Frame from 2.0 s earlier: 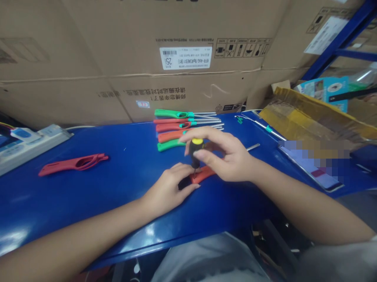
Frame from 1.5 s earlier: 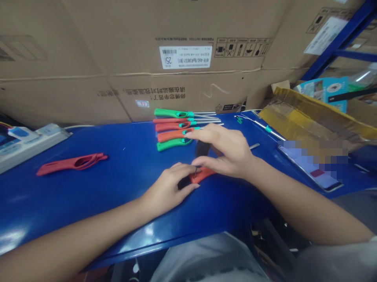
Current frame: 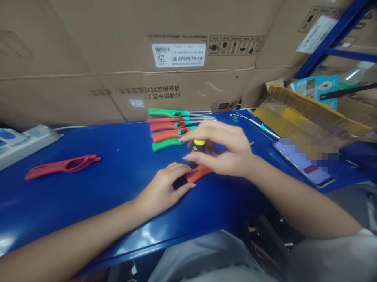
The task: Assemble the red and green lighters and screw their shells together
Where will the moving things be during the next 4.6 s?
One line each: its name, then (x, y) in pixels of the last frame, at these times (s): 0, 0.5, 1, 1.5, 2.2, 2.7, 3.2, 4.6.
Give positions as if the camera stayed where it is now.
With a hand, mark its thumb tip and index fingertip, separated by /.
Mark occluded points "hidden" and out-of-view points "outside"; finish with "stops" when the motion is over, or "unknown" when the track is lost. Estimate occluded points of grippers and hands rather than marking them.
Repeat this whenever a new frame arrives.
black and yellow screwdriver: (197, 149) (191, 148) (200, 149) (236, 105) hidden hidden hidden hidden
orange long-neck lighter: (205, 170) (206, 168) (205, 171) (210, 166) (209, 164) (178, 123) (175, 111) (177, 111)
left hand: (194, 184)/(197, 173) (194, 184)/(197, 172) (193, 183)/(196, 172) (188, 184)/(196, 173) (187, 173)/(191, 165) (159, 130)/(163, 125) (160, 113)/(158, 105) (181, 148)/(185, 130)
right hand: (189, 158)/(182, 144) (197, 142)/(174, 132) (184, 162)/(183, 144) (225, 106)/(228, 93) (239, 131)/(228, 127) (242, 130)/(235, 125) (240, 129)/(235, 123) (221, 128)/(215, 128)

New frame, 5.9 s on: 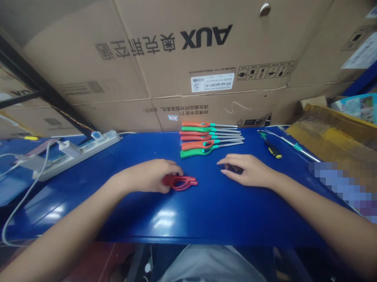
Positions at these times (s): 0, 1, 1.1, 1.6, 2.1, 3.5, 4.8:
red lighter shell half: (176, 181) (210, 166) (209, 166) (209, 165) (215, 176) (207, 178) (205, 179)
red lighter shell half: (176, 183) (210, 169) (209, 169) (210, 170) (209, 165) (207, 166) (205, 165)
left hand: (168, 186)/(180, 180) (201, 178)/(206, 165) (200, 178)/(206, 165) (200, 178)/(206, 163) (200, 173)/(204, 160) (194, 176)/(202, 173) (188, 175)/(194, 173)
right hand: (224, 171)/(218, 166) (225, 179)/(232, 174) (225, 179)/(230, 176) (225, 170)/(229, 170) (227, 168)/(234, 173) (223, 175)/(222, 174) (279, 139)/(286, 139)

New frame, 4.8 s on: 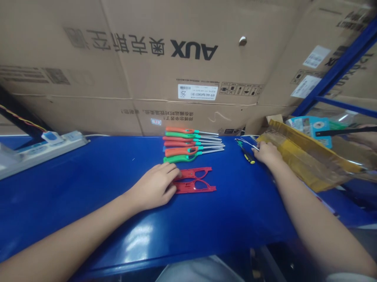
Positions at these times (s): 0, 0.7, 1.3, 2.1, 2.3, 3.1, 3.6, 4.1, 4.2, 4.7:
metal lighter nozzle with wired igniter: (261, 150) (259, 141) (225, 154) (223, 165) (217, 170) (199, 182) (199, 185) (198, 186) (197, 185) (206, 178)
left hand: (172, 183)/(178, 181) (173, 182)/(180, 180) (188, 195)/(190, 183) (188, 185)/(186, 174) (192, 185)/(189, 169) (192, 191)/(195, 184) (192, 194)/(197, 187) (194, 193)/(195, 191) (194, 191)/(194, 193) (199, 205)/(199, 179)
right hand: (252, 147)/(257, 147) (255, 142)/(257, 141) (220, 155)/(218, 153) (216, 170)/(209, 165) (213, 177)/(209, 175) (206, 187)/(199, 182) (204, 190)/(198, 186) (207, 189)/(196, 185) (209, 188)/(194, 188) (213, 181)/(203, 180)

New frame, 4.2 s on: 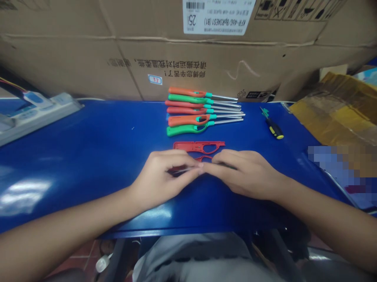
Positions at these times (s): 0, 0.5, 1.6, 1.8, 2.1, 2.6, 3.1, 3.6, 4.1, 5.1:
metal lighter nozzle with wired igniter: (206, 165) (219, 157) (237, 148) (235, 156) (236, 163) (236, 164) (236, 163) (236, 164) (236, 163) (231, 165)
left hand: (202, 170)/(202, 172) (206, 185)/(208, 156) (198, 168)/(204, 148) (197, 168)/(204, 156) (196, 165)/(202, 158) (194, 163)/(202, 158) (194, 166)/(199, 162) (194, 167)/(197, 163) (194, 169)/(199, 163) (196, 170)/(201, 164)
right hand: (220, 167)/(201, 166) (226, 159)/(214, 157) (231, 151)/(222, 149) (229, 160)/(221, 159) (230, 169)/(221, 170) (230, 167)/(222, 169) (230, 167)/(223, 165) (229, 168)/(227, 170) (231, 166)/(231, 168) (230, 163)/(235, 171)

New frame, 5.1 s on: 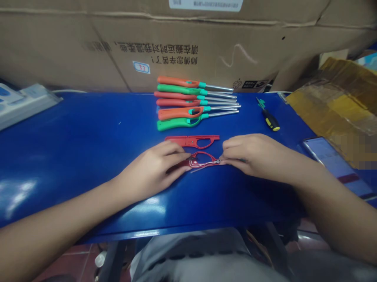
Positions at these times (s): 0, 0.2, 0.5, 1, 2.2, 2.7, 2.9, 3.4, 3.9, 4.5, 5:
left hand: (189, 167)/(194, 160) (189, 166)/(193, 159) (189, 168)/(194, 160) (187, 170)/(195, 159) (189, 173)/(195, 161) stops
right hand: (225, 158)/(230, 166) (228, 162)/(230, 171) (218, 166)/(220, 164) (209, 170)/(208, 172) (206, 158)/(201, 161) (205, 159)/(205, 163) (204, 159)/(204, 162) (206, 161)/(205, 162) (208, 159)/(209, 166) (206, 159)/(208, 166) (205, 159)/(208, 166)

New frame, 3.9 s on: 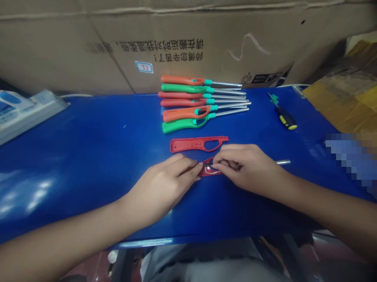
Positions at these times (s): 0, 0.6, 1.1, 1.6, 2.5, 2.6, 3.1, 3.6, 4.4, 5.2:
left hand: (198, 178)/(205, 168) (198, 180)/(201, 170) (198, 180)/(203, 169) (196, 179)/(202, 170) (193, 176)/(198, 163) (192, 175)/(197, 162) (195, 176)/(201, 167) (196, 176)/(203, 168) (196, 181)/(205, 168) (193, 183)/(211, 172)
right hand: (217, 163)/(218, 171) (215, 163)/(217, 170) (213, 163)/(217, 171) (212, 163)/(217, 171) (213, 162)/(217, 169) (213, 161)/(216, 168) (215, 162)/(215, 167) (219, 163)/(217, 170) (223, 167)/(222, 173) (230, 166)/(228, 173)

